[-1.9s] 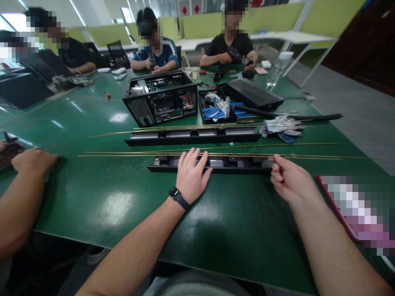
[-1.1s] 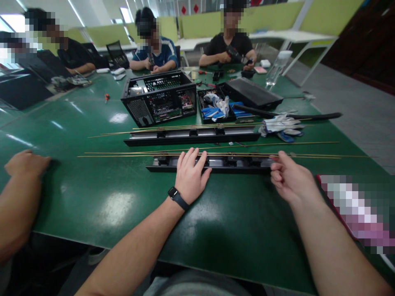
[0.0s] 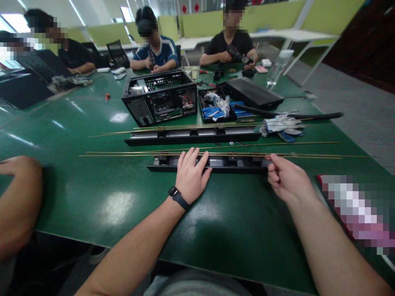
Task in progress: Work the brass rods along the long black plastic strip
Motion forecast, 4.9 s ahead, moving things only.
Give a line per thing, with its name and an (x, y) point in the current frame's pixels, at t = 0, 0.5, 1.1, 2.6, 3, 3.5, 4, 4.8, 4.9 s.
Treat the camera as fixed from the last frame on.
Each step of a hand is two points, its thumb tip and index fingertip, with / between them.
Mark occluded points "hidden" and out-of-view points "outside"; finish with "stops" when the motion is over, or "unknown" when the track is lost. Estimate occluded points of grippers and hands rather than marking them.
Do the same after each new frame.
right hand: (265, 149)/(269, 157) (267, 151)/(270, 156) (299, 152)/(296, 157) (265, 151)/(269, 156) (266, 153)/(269, 156) (267, 153)/(270, 157) (296, 148)/(293, 157) (266, 151)/(269, 156) (266, 152)/(269, 156)

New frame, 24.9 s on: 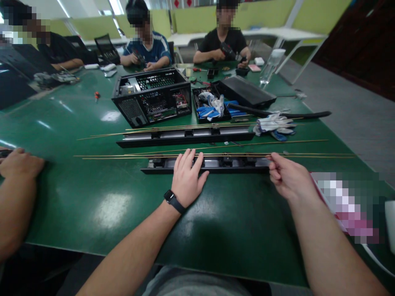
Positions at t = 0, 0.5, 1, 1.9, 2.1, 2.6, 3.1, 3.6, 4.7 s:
right hand: (266, 150)/(269, 157) (260, 147)/(266, 157) (258, 148)/(264, 158) (265, 154)/(267, 158) (262, 157)/(265, 158) (267, 157)/(270, 157) (262, 154)/(267, 158) (260, 155)/(266, 157) (258, 154)/(265, 157)

